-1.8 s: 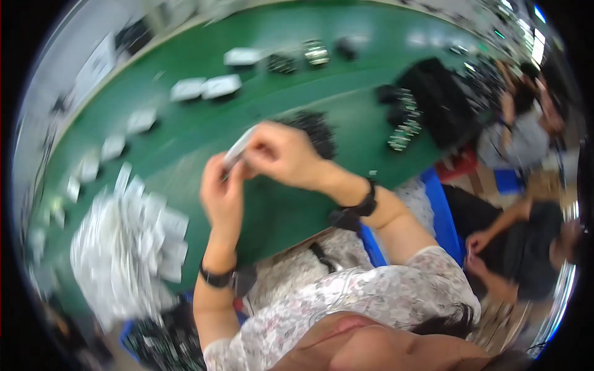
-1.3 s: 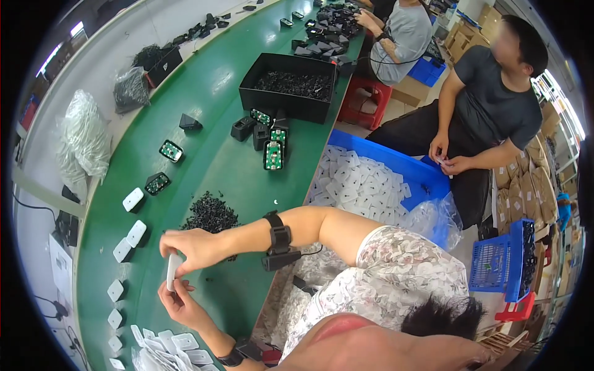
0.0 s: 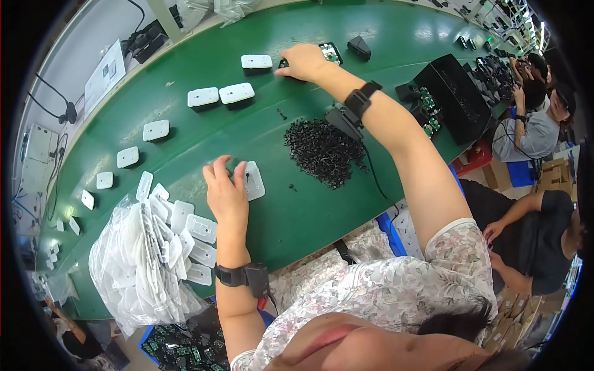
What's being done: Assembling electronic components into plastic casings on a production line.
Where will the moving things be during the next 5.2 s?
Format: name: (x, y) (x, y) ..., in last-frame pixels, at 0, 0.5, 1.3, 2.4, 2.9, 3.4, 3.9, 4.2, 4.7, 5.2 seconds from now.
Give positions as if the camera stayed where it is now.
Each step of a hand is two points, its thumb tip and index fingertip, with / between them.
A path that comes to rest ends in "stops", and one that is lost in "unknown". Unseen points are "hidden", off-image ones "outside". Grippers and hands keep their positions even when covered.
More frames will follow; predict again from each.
white plastic cover: (252, 181) (247, 167) (254, 184) (261, 145) (263, 101) (277, 78) (273, 148) (275, 151) (286, 73) (289, 67)
black casing with circuit board: (286, 65) (349, 81) (249, 176) (259, 142) (258, 92) (265, 115) (272, 141) (281, 139) (284, 100) (287, 75)
left hand: (243, 165)/(228, 160) (246, 179)/(237, 152) (231, 198)/(233, 170) (258, 159)/(255, 151) (269, 157)/(251, 144) (272, 160)/(259, 148) (251, 154)/(255, 138) (255, 154)/(257, 138) (266, 154)/(251, 137) (197, 158)/(184, 146)
right hand: (279, 73)/(288, 58) (346, 90)/(344, 73) (262, 175)/(244, 164) (265, 146)/(256, 125) (271, 99)/(262, 82) (278, 71)/(275, 68) (271, 138)/(266, 133) (270, 149)/(267, 138) (281, 71)/(277, 63) (282, 61)/(282, 56)

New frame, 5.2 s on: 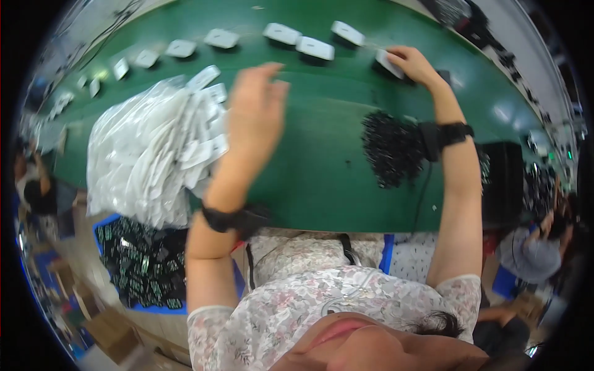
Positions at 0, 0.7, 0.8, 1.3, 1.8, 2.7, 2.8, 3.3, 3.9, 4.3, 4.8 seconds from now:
white plastic cover: hidden hidden hidden hidden (328, 92) (354, 123) (354, 122) (354, 121) (335, 114) (339, 119) (356, 120)
small black plastic pin: hidden hidden hidden hidden (414, 120) (377, 122) (373, 123) (348, 126) (348, 122) (348, 120) (348, 117)
left hand: (276, 84)/(271, 66) (182, 80)/(180, 72) (180, 80)/(179, 71) (180, 70)/(177, 64) (314, 88)/(319, 74) (341, 135)/(354, 125) (342, 132)/(353, 124) (337, 128)/(340, 120) (325, 124)/(322, 119) (332, 122)/(326, 121) (331, 116)/(334, 107)
right hand: (387, 55)/(387, 50) (386, 138)/(391, 132) (385, 135)/(390, 132) (410, 129)/(415, 129) (412, 126)/(415, 123) (354, 135)/(360, 139) (354, 133)/(357, 137) (357, 130)/(357, 129) (343, 127)/(346, 127) (342, 126)/(357, 120) (356, 128)/(365, 128)

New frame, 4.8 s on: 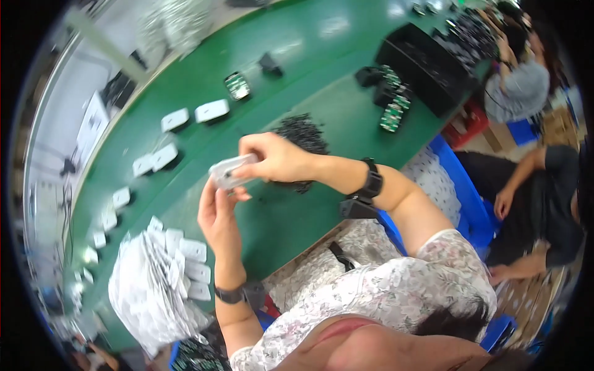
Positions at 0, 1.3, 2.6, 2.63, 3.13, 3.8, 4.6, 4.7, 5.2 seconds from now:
white plastic cover: (233, 171) (220, 190) (216, 223) (216, 223) (216, 223) (223, 189) (235, 144) (253, 102) (292, 60)
black casing with circuit board: (238, 86) (304, 93) (260, 208) (262, 207) (229, 192) (233, 197) (229, 129) (242, 113) (287, 66)
small black plastic pin: (227, 173) (222, 189) (220, 211) (220, 211) hidden hidden hidden hidden hidden
left hand: (215, 185)/(217, 174) (216, 204)/(210, 180) (260, 217)/(239, 200) (261, 216)/(240, 199) (222, 224)/(204, 206) (232, 225)/(220, 203) (242, 163)/(239, 155) (239, 164)/(232, 155) (246, 167)/(240, 160)
right hand: (236, 177)/(247, 167) (305, 96)/(309, 85) (267, 195)/(250, 196) (268, 195)/(251, 196) (240, 186)/(223, 179) (241, 198)/(223, 194) (242, 131)/(233, 111) (257, 92)/(254, 76) (287, 56)/(286, 52)

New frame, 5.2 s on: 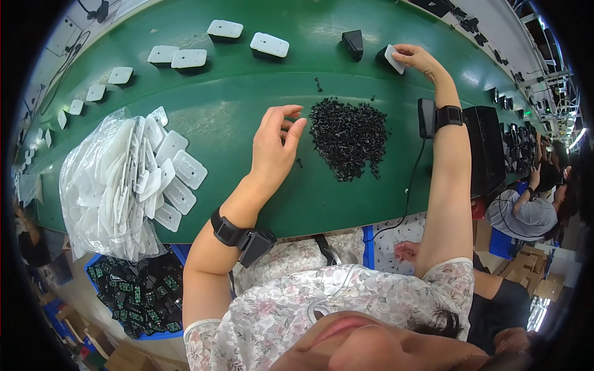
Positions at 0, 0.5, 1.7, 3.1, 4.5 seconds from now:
white plastic cover: (394, 58) (372, 51) stops
black casing with circuit board: (383, 58) (363, 56) stops
white plastic cover: hidden hidden (238, 125) (300, 120) (276, 113)
small black plastic pin: hidden hidden hidden (301, 124) (269, 108)
left hand: (302, 120)/(298, 109) (302, 131)/(295, 118) (240, 119)/(246, 102) (294, 128)/(292, 111) (259, 103)/(262, 100)
right hand: (391, 51)/(389, 47) (309, 94)/(317, 84) (302, 108)/(307, 105) (312, 130)/(317, 129) (326, 90)/(323, 73)

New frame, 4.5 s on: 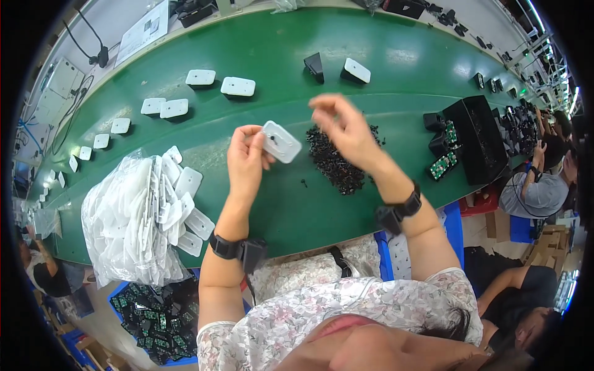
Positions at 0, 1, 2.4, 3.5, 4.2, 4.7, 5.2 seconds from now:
white plastic cover: (280, 142) (288, 139) hidden (288, 144) (292, 143) (277, 90) (285, 69)
black casing with circuit board: (314, 67) (358, 95) (284, 146) (287, 130) (289, 130) (279, 75) (281, 76)
small black plastic pin: (273, 138) (289, 136) hidden hidden hidden hidden hidden
left hand: (263, 134)/(266, 131) (275, 150)/(277, 123) (262, 161)/(271, 136) (283, 142)/(277, 139) (284, 142)/(280, 143) (271, 133)/(253, 120) (267, 138)/(248, 124)
right hand: (320, 114)/(315, 100) (359, 99)/(360, 81) (299, 143)/(280, 135) (299, 135)/(289, 118) (297, 144)/(289, 121) (284, 86)/(275, 64) (280, 55)/(281, 45)

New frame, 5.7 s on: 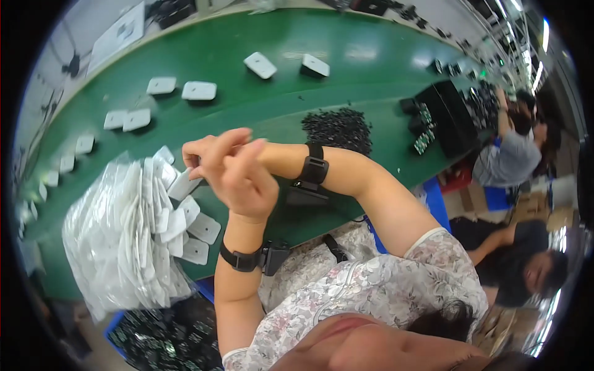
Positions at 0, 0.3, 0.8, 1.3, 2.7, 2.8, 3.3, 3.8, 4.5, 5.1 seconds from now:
white plastic cover: (184, 184) (266, 110) (255, 120) (318, 106) (298, 130) (300, 129) (293, 126) (304, 132) stops
left hand: (255, 149)/(258, 139) (270, 130)/(255, 108) (247, 117)/(245, 110) (310, 105)/(305, 99) (286, 139)/(290, 127) (289, 139)/(293, 128) (292, 143)/(297, 135) (293, 144)/(291, 130) (294, 143)/(292, 143) (294, 142)/(290, 142)
right hand: (198, 169)/(197, 154) (264, 126)/(272, 119) (273, 157)/(266, 138) (355, 127)/(359, 112) (340, 130)/(337, 125) (322, 131)/(318, 124) (306, 140)/(305, 132) (308, 141)/(311, 136) (302, 142)/(308, 142) (303, 141)/(307, 123)

